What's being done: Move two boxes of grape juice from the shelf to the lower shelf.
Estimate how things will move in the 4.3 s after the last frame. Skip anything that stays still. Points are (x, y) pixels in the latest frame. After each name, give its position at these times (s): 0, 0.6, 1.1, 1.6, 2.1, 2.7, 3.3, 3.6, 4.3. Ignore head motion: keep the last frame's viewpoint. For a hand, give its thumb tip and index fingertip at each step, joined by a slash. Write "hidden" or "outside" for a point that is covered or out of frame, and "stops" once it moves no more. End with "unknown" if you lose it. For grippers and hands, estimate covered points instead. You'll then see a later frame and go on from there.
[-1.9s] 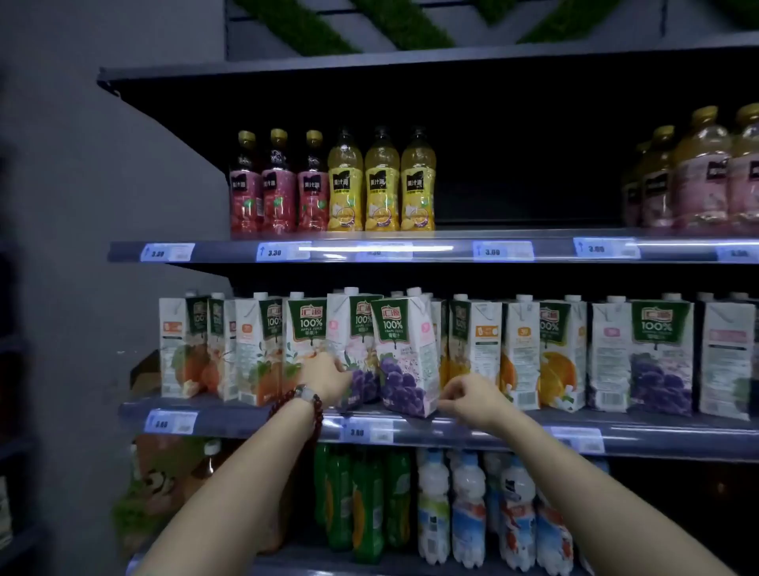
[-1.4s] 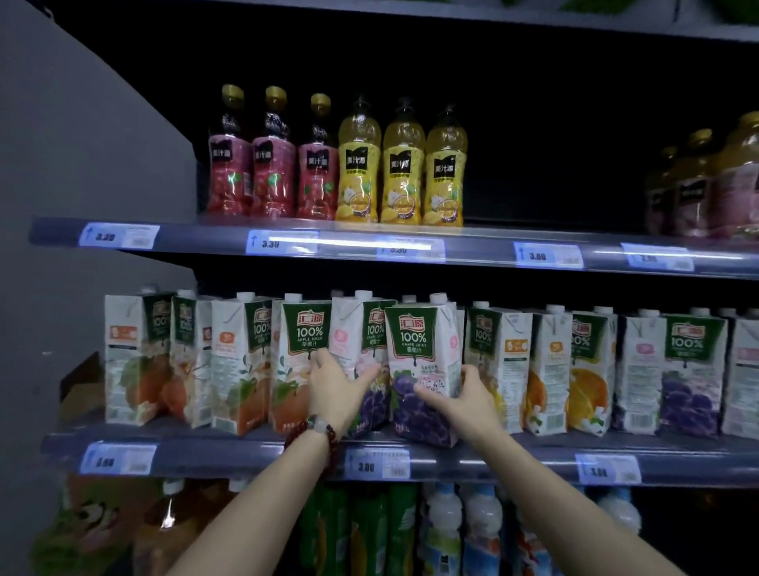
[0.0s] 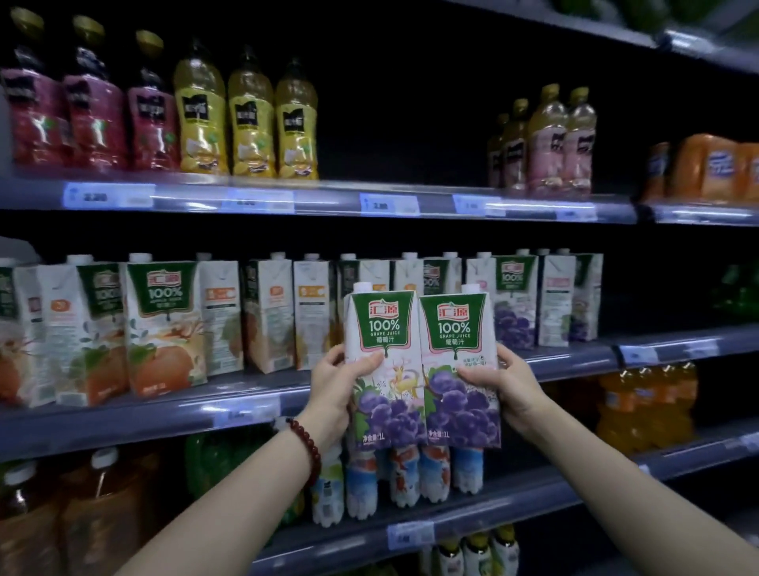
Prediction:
grape juice carton with deer picture: (384, 369) (555, 383) (606, 377) (617, 352) (649, 351) (733, 362) (758, 366) outside outside
grape juice carton: (459, 369) (631, 380) (678, 374) (673, 349) (708, 352) outside outside outside outside
left hand: (385, 362)/(367, 350) (561, 376)/(531, 363) (609, 368)/(582, 360) (619, 346)/(598, 339) (652, 343)/(629, 338) (734, 353)/(710, 348) outside/(729, 354) outside/(746, 360) outside
right hand: (456, 383)/(460, 354) (629, 391)/(609, 365) (675, 384)/(650, 362) (673, 358)/(650, 342) (708, 361)/(684, 343) outside/(750, 349) outside outside outside

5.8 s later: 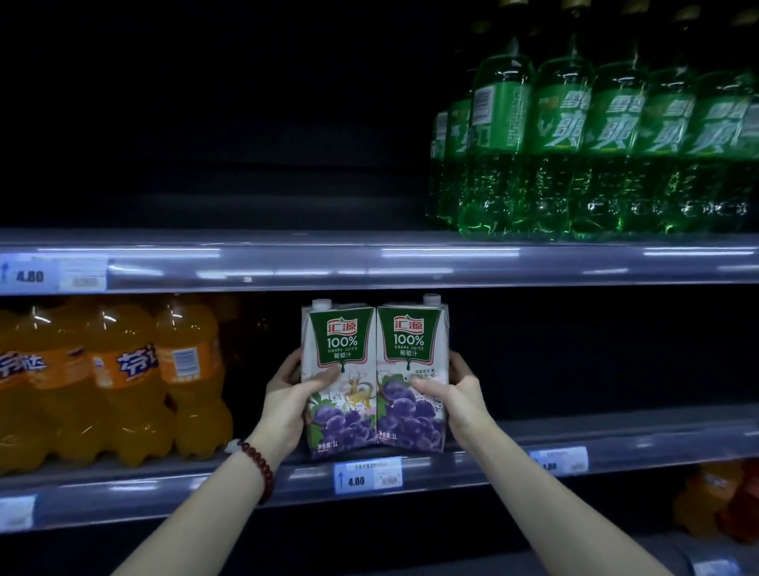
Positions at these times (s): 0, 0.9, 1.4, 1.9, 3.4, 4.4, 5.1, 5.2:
grape juice carton with deer picture: (340, 380) (328, 384) (330, 385) (308, 369) stops
grape juice carton: (412, 378) (404, 380) (406, 380) (394, 370) stops
left hand: (340, 379)/(323, 350) (320, 411)/(313, 362) (320, 416)/(306, 370) (295, 400)/(288, 393) outside outside outside outside
right hand: (405, 389)/(427, 353) (411, 416)/(423, 365) (411, 418)/(421, 384) (387, 409)/(399, 418) outside outside outside outside

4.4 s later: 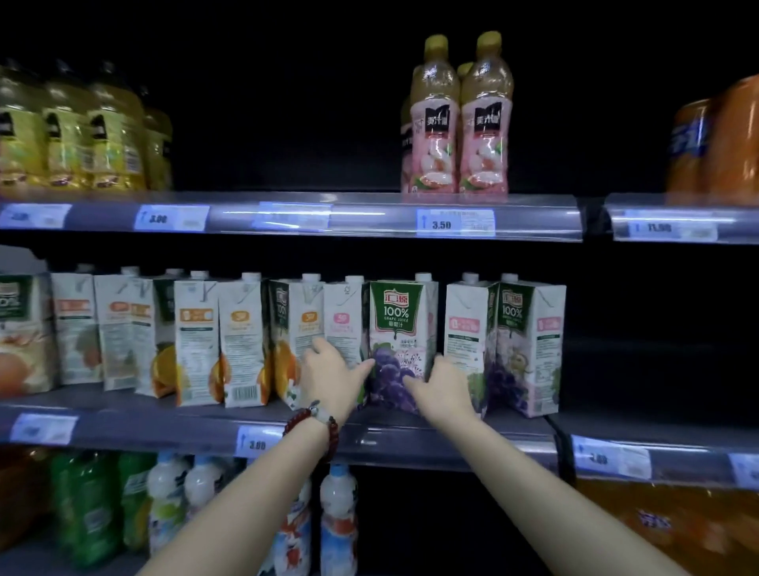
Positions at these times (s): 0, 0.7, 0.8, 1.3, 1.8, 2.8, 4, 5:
grape juice carton with deer picture: (345, 336) (341, 344) (342, 343) (341, 344) (343, 341) (375, 361) outside outside
grape juice carton: (402, 344) (402, 347) (403, 347) (401, 344) (403, 350) (469, 356) outside outside
left hand: (372, 356)/(324, 349) (364, 355)/(318, 342) (364, 356)/(318, 343) (364, 361)/(321, 343) (371, 368)/(319, 345) (370, 362)/(345, 347) outside outside
right hand: (407, 373)/(426, 368) (405, 367)/(432, 360) (396, 368)/(425, 363) (384, 377)/(422, 365) (380, 371)/(426, 358) (468, 390)/(477, 354) outside outside

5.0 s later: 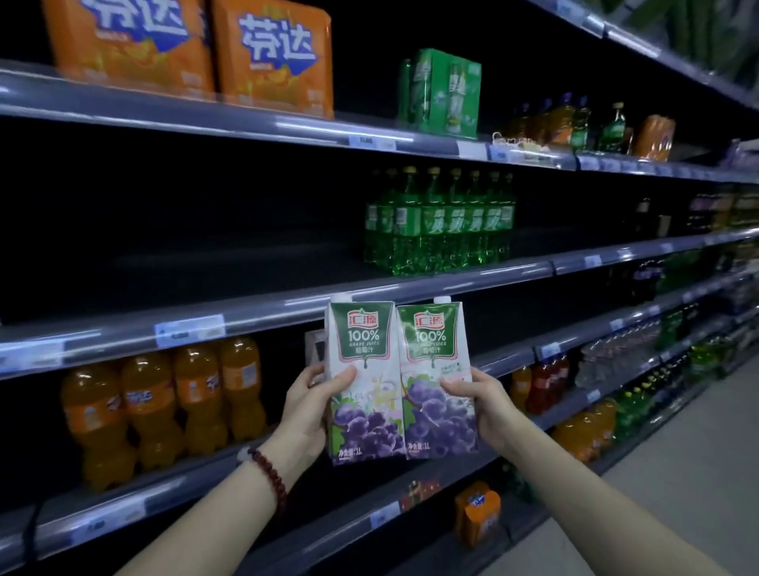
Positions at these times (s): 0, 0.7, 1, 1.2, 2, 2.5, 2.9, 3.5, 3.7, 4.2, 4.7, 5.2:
grape juice carton with deer picture: (365, 381) (421, 354) (434, 353) (443, 359) (425, 340) (410, 351) (407, 352) (404, 353) (404, 353) (398, 354) (400, 352) (396, 346)
grape juice carton: (436, 379) (469, 342) (476, 339) (483, 345) (460, 330) (445, 340) (441, 342) (438, 340) (438, 342) (433, 343) (430, 344) (442, 336)
left hand: (359, 376)/(342, 363) (424, 349)/(404, 342) (439, 349)/(417, 342) (446, 356)/(426, 348) (434, 339)/(412, 330) (420, 350)/(397, 340) (424, 365)/(390, 352) (415, 374)/(385, 354) (413, 373)/(386, 354) (405, 370)/(389, 373) (399, 369)/(398, 380) (408, 360)/(395, 365)
right hand: (438, 394)/(435, 375) (475, 348)/(464, 339) (483, 344)/(468, 337) (489, 349)/(473, 341) (468, 337)/(464, 325) (452, 346)/(448, 334) (450, 353)/(447, 334) (447, 357)/(439, 341) (447, 358)/(440, 342) (440, 360)/(439, 345) (438, 357)/(438, 350) (445, 358)/(449, 360)

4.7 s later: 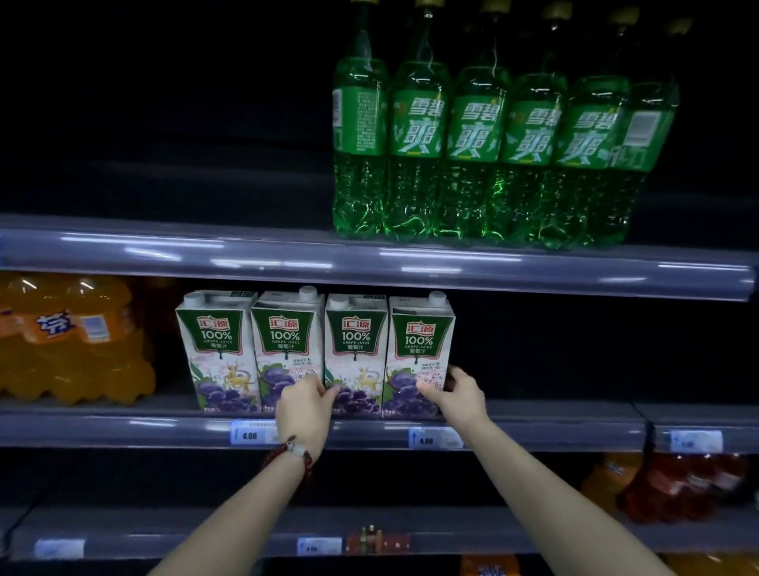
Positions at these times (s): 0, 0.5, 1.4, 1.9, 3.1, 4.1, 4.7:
left hand: (339, 383)/(323, 399) (319, 380)/(298, 379) outside outside outside outside outside
right hand: (418, 385)/(433, 372) (404, 395)/(412, 400) outside outside outside outside outside

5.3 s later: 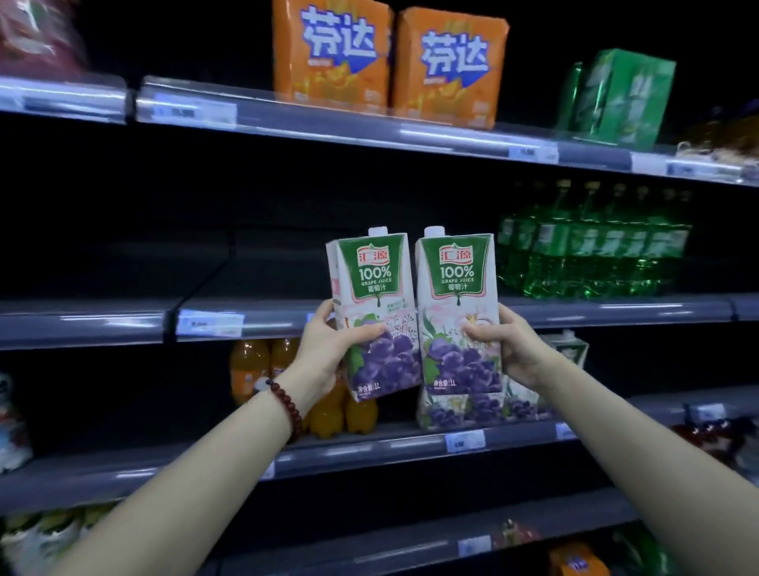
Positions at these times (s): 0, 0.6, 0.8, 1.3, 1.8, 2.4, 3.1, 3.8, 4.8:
grape juice carton: (376, 316) (530, 342) (587, 343) (653, 352) (672, 367) (684, 378) (624, 367) (597, 369) (599, 368)
grape juice carton with deer picture: (459, 314) (606, 352) (661, 349) (724, 358) (747, 370) (721, 382) (650, 365) (630, 365) (628, 365)
left hand: (385, 335)/(363, 304) (537, 355)/(514, 329) (602, 355)/(566, 331) (665, 364)/(624, 337) (697, 379)/(623, 347) (701, 384)/(644, 369) (630, 374)/(600, 356) (603, 376)/(574, 373) (599, 380)/(565, 367)
right hand: (462, 341)/(456, 310) (609, 374)/(594, 347) (665, 371)/(641, 344) (731, 379)/(696, 353) (753, 389)/(716, 365) (725, 401)/(700, 380) (641, 378)/(642, 364) (625, 379)/(626, 366) (626, 382)/(624, 367)

